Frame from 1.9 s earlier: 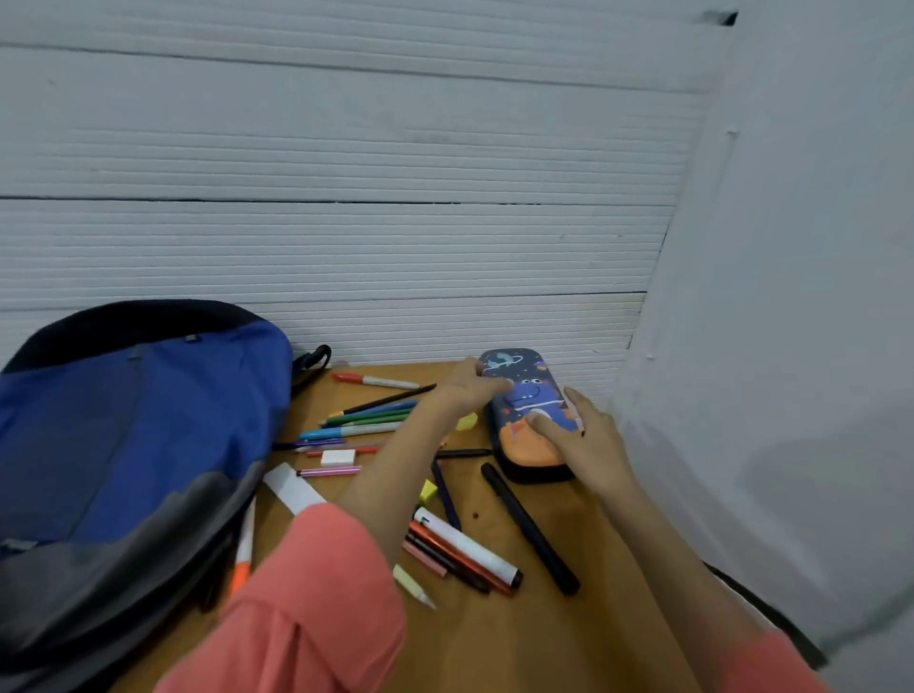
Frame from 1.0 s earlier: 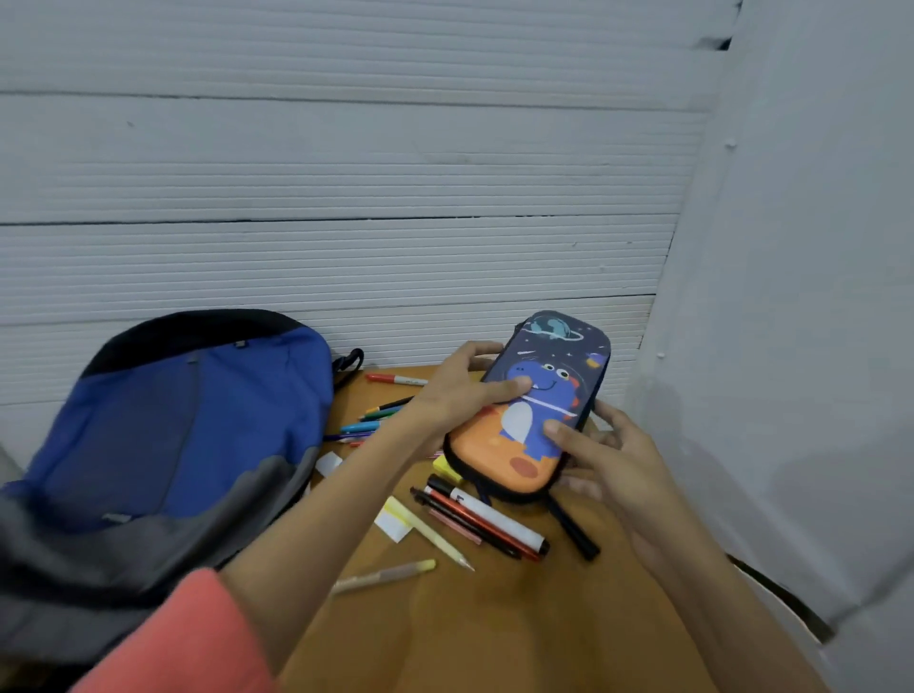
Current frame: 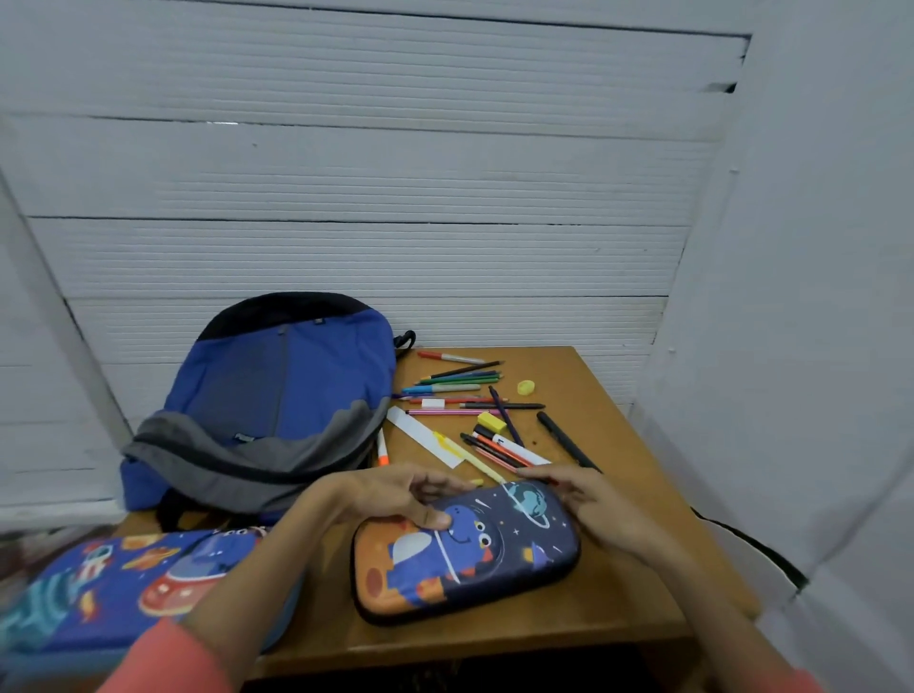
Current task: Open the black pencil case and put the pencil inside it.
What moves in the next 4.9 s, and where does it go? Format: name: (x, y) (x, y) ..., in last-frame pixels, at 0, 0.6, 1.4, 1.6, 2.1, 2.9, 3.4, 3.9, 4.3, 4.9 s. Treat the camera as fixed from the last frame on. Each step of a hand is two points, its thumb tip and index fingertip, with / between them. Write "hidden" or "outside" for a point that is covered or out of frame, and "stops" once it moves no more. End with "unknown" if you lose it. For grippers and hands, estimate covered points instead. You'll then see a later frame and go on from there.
black dinosaur-print pencil case: (466, 549) (465, 550) (468, 549) (468, 550) (467, 553) (466, 555) (490, 548) (506, 545) (507, 543) (507, 538)
left hand: (449, 525)/(475, 492) (449, 520)/(476, 492) (449, 523)/(476, 497) (447, 528)/(475, 499) (449, 524)/(477, 496) (438, 523)/(445, 497) (412, 542)/(389, 542) (453, 604)/(422, 610) (415, 581)/(396, 578) (414, 488)/(381, 490)
right hand: (568, 499)/(519, 474) (540, 488)/(512, 491) (559, 500)/(548, 502) (574, 523)/(569, 529) (559, 620)/(569, 631) (423, 591)/(434, 544) (492, 599)/(483, 491) (511, 598)/(500, 490) stops

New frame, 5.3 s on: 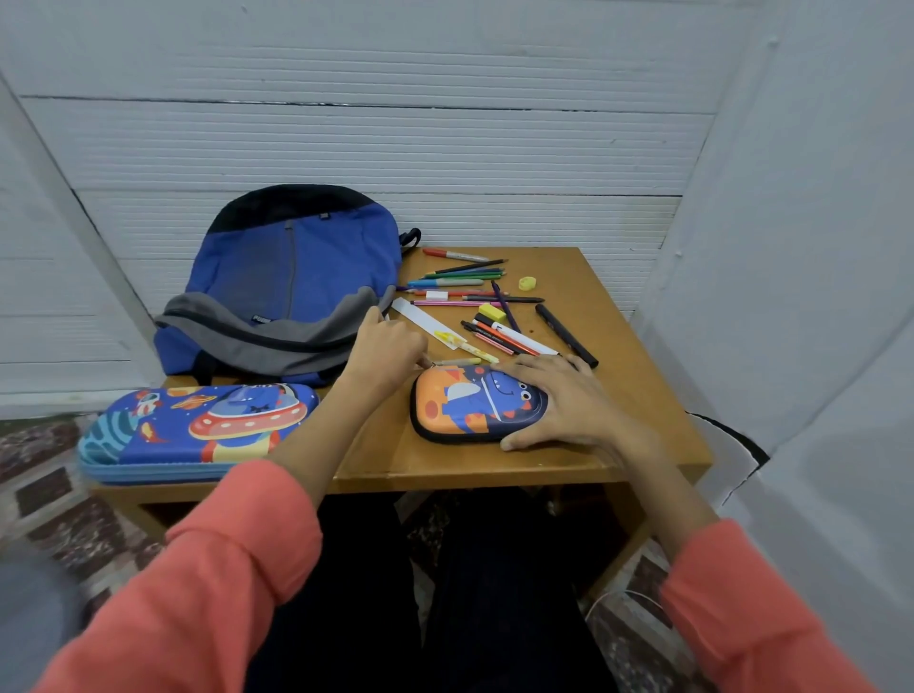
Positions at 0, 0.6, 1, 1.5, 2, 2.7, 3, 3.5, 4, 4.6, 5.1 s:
black dinosaur-print pencil case: (500, 402) (507, 396) (488, 416) (508, 441) (511, 440) (509, 441) stops
white marker with black cap: (518, 337) (518, 337) (518, 337) (518, 337) (518, 337) (518, 337) (492, 318) (496, 305) (424, 380) (430, 437) (438, 432)
left hand: (431, 355)/(418, 347) (501, 363)/(489, 348) (429, 359)/(436, 383) (426, 400)/(410, 368) (439, 399)/(421, 386) (418, 385)/(420, 389) (420, 377)/(418, 384) (417, 377)/(416, 384) (416, 378)/(417, 383) (417, 389)/(435, 383) (438, 401)/(449, 378)
right hand: (500, 436)/(495, 363) (521, 344)/(522, 308) (567, 403)/(579, 386) (566, 376)/(544, 357) (563, 369)/(547, 350) (520, 333)/(516, 334) (510, 330)/(507, 333) (505, 315)/(513, 312) (433, 383)/(425, 326) (436, 425)/(433, 389) (445, 401)/(444, 379)

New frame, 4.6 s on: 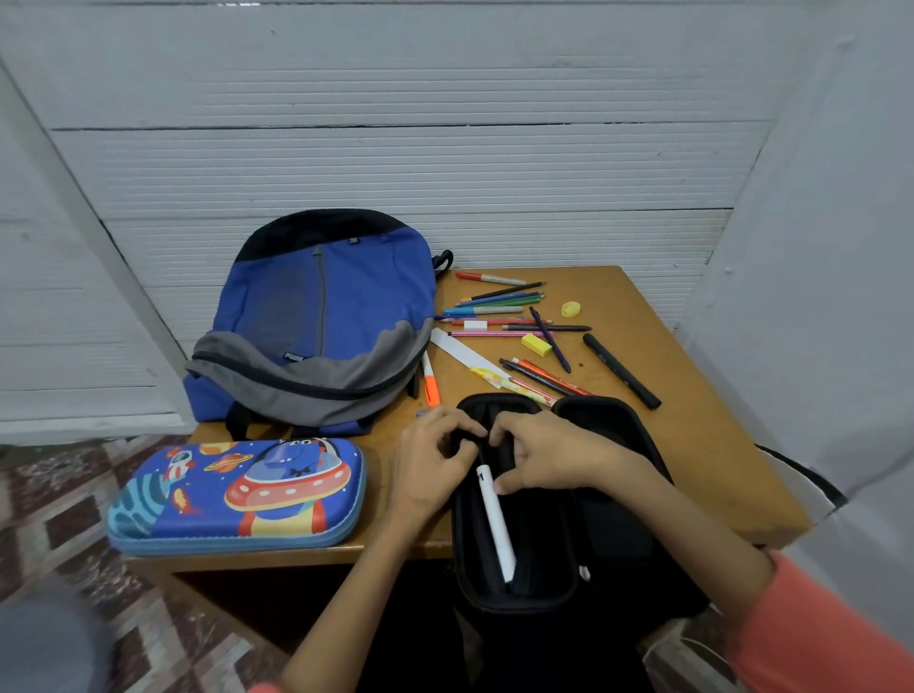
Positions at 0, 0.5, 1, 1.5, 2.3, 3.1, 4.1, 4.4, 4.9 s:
white marker with black cap: (493, 512) (502, 506) (539, 520) (546, 509) stops
thick black marker: (621, 370) (621, 370) (621, 370) (621, 370) (630, 328) (522, 501) (534, 514) (532, 514) (526, 507)
left hand: (466, 442)/(486, 434) (493, 458)/(501, 428) (517, 474)/(503, 442) (487, 470)/(506, 451) (475, 448)/(491, 429) (476, 455)/(490, 432) (501, 468)/(515, 465) (519, 474)/(512, 462) (505, 467)/(502, 459)
right hand: (491, 486)/(483, 441) (501, 458)/(498, 431) (513, 463)/(504, 474) (509, 454)/(510, 464) (626, 290)/(647, 276) (486, 457)/(490, 420) (517, 435)/(502, 424) (507, 435)/(494, 425) (495, 434)/(500, 443)

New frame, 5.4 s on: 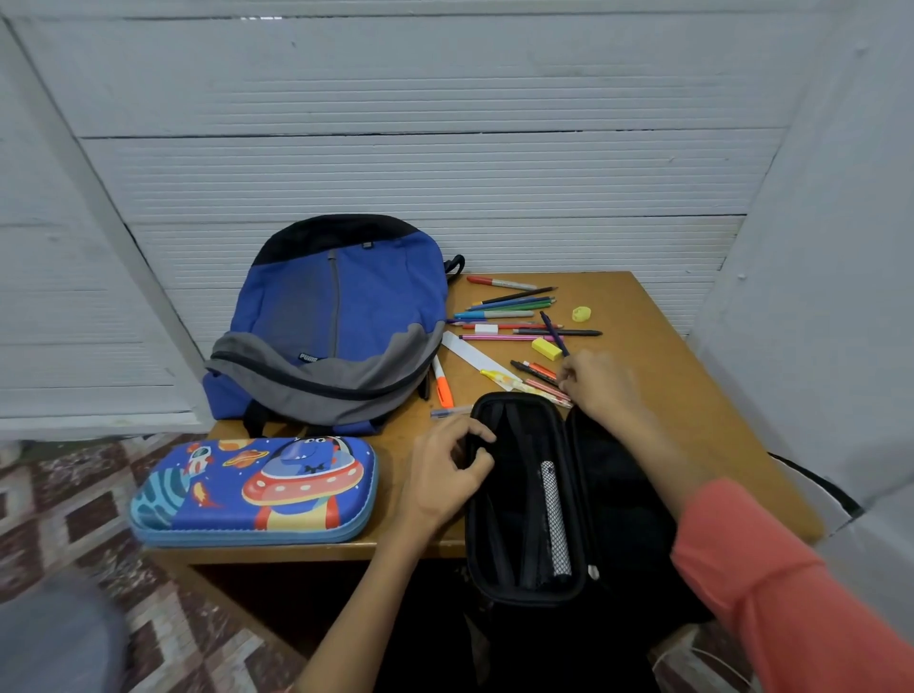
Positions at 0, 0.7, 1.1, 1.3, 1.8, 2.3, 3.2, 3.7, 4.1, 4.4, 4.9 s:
short pink pencil: (543, 387) (525, 373) (494, 493) (492, 496) hidden hidden hidden hidden hidden hidden hidden
red pencil: (504, 326) (504, 326) (504, 326) (504, 326) (504, 326) (504, 326) (504, 326) (508, 322) (514, 327) (521, 308) (516, 426)
left hand: (486, 452)/(494, 442) (481, 449)/(485, 441) (482, 448)/(485, 439) (481, 448)/(482, 437) (482, 449)/(483, 437) (481, 449)/(486, 441) (483, 442)/(495, 442) (485, 436)/(495, 431) (486, 438)/(496, 433) (480, 437)/(491, 422) (480, 436)/(484, 421)
right hand: (567, 378)/(561, 384) (522, 381)/(527, 358) (494, 487)/(491, 474) (487, 493)/(490, 482) (493, 478)/(487, 478) (579, 366)/(570, 369) (579, 336)/(571, 322) (570, 324)/(559, 318) (572, 330)/(567, 332) (564, 301)/(561, 297) (510, 353)/(511, 345)

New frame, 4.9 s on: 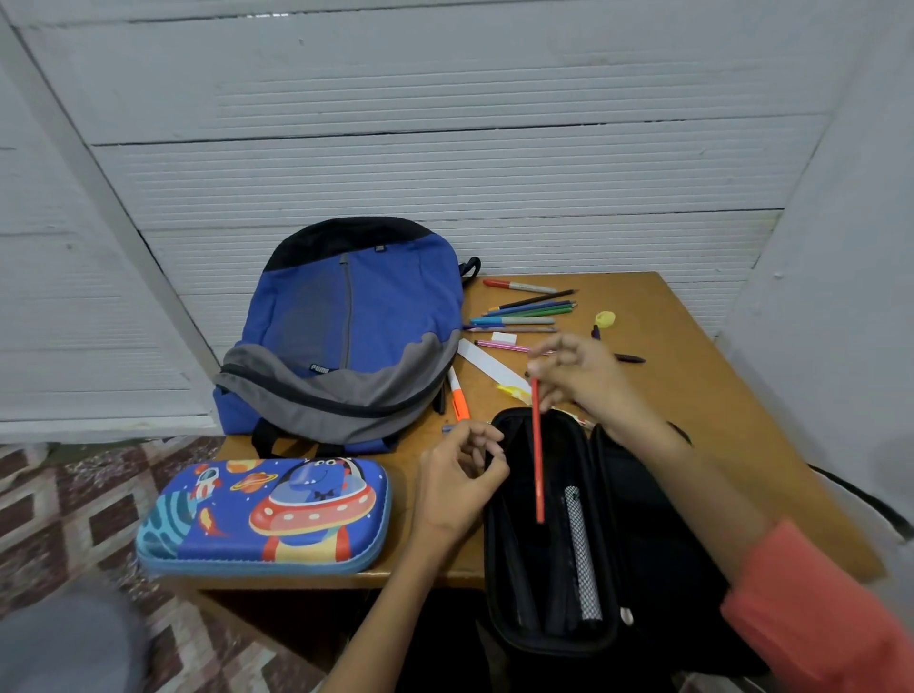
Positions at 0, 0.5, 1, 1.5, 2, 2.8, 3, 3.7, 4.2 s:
red pencil: (538, 451) (518, 498) (520, 502) (521, 517) stops
green pencil: (538, 312) (538, 312) (538, 312) (538, 312) (532, 317) (548, 389) (537, 486) (541, 542) (529, 546)
right hand: (531, 368)/(531, 359) (505, 428)/(514, 428) (513, 438)/(516, 434) (568, 320)/(562, 319) (577, 320)/(564, 311) (567, 352)/(553, 337) (530, 449)/(520, 430) (509, 469)/(514, 458) (572, 321)/(569, 308)

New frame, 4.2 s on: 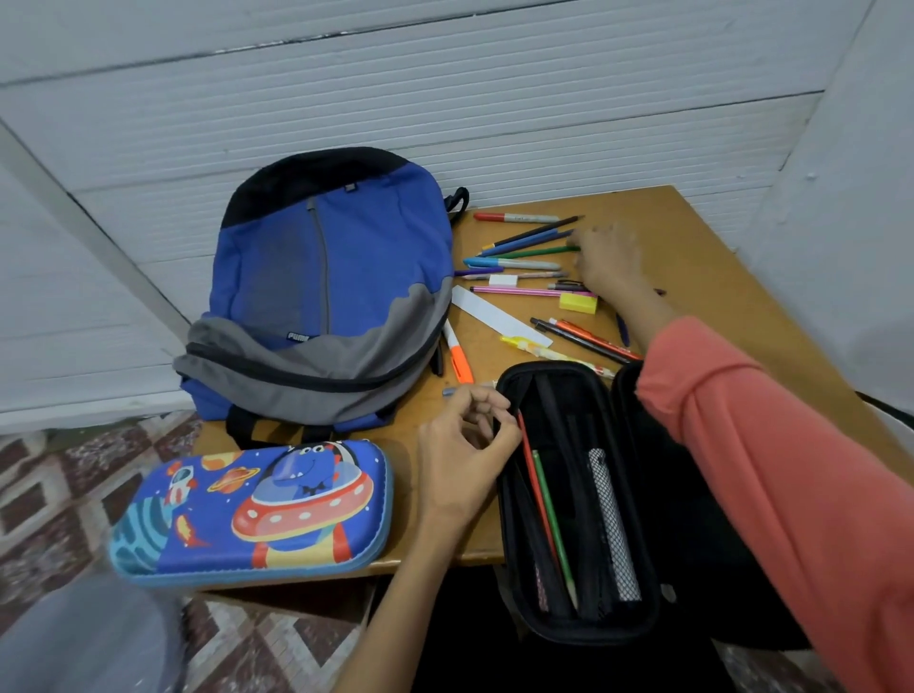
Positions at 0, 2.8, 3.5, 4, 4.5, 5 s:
blue pencil: (520, 243) (520, 243) (535, 249) (533, 319) (551, 454) (559, 507)
right hand: (579, 253)/(575, 238) (541, 237)/(523, 223) (555, 259)/(557, 250) (525, 330)/(526, 241) (529, 458)/(521, 372) (530, 504)/(525, 414)

